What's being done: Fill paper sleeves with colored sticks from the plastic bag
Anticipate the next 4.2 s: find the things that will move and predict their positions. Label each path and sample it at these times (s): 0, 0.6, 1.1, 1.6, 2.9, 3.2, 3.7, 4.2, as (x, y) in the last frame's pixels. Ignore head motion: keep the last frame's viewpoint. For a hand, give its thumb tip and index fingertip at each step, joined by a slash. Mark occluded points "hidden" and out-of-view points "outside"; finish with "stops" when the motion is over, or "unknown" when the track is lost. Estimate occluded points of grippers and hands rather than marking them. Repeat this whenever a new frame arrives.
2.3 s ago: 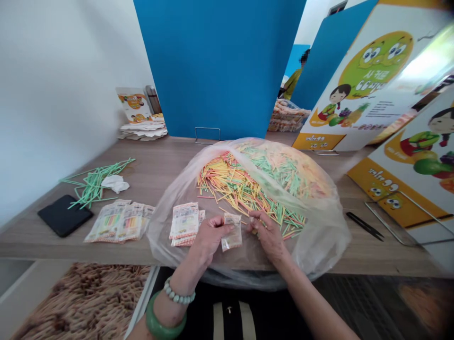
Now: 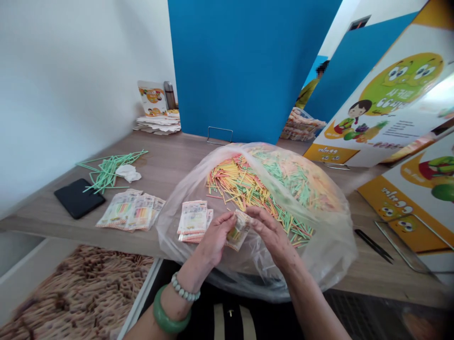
printed paper sleeve with clear window: (238, 230) (194, 225) (144, 204) (145, 211) stops
printed paper sleeve with clear window: (194, 216) (193, 217) (192, 217) (204, 223) (233, 250) (233, 248) (230, 250) (228, 252)
small bunch of colored sticks: (235, 234) (190, 233) hidden hidden hidden hidden hidden hidden
left hand: (242, 217)/(244, 218) (190, 216)/(192, 220) (144, 201)/(139, 194) (209, 220)/(207, 215) (226, 243)/(230, 246) (225, 243)/(228, 246) stops
right hand: (248, 219)/(241, 213) (216, 227)/(215, 234) (203, 217)/(206, 211) (211, 218)/(206, 221) (254, 208)/(250, 209) (252, 203)/(247, 202) (228, 210)/(230, 200) (231, 194)/(231, 193)

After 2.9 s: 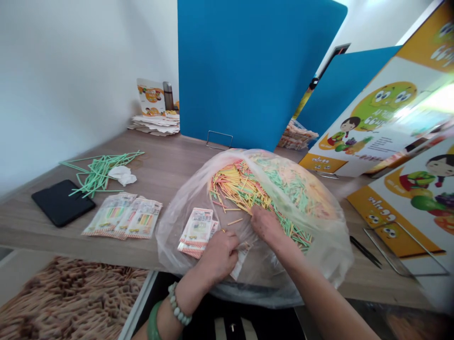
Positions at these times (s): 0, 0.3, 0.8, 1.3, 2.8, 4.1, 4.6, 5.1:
printed paper sleeve with clear window: (239, 260) (238, 258) (235, 259) (234, 261) (238, 260) (281, 265) (266, 252) (253, 241)
left hand: (230, 252)/(235, 256) (230, 253)/(233, 256) (231, 253)/(233, 257) (230, 254)/(232, 258) (229, 251)/(233, 256) (261, 254)/(270, 248) unknown
right hand: (257, 215)/(252, 216) (255, 210)/(249, 209) (232, 217)/(234, 206) (234, 201)/(233, 200) (245, 211)/(244, 212) (246, 239)/(242, 231) (231, 247)/(234, 243) (257, 238)/(254, 244)

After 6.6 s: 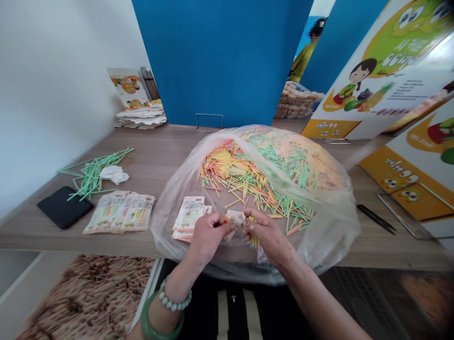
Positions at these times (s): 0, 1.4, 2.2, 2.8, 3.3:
printed paper sleeve with clear window: (235, 227) (238, 240) (238, 240) (235, 236) (234, 234)
small bunch of mostly yellow sticks: (253, 233) (248, 207) (241, 215) stops
left hand: (237, 223)/(225, 230) (246, 239)/(234, 243) (241, 235)/(235, 240) (240, 232)/(232, 239) (237, 233)/(233, 239)
right hand: (242, 223)/(239, 220) (252, 195)/(249, 201) (242, 204)/(242, 209) (241, 204)/(241, 207) (240, 206)/(240, 212)

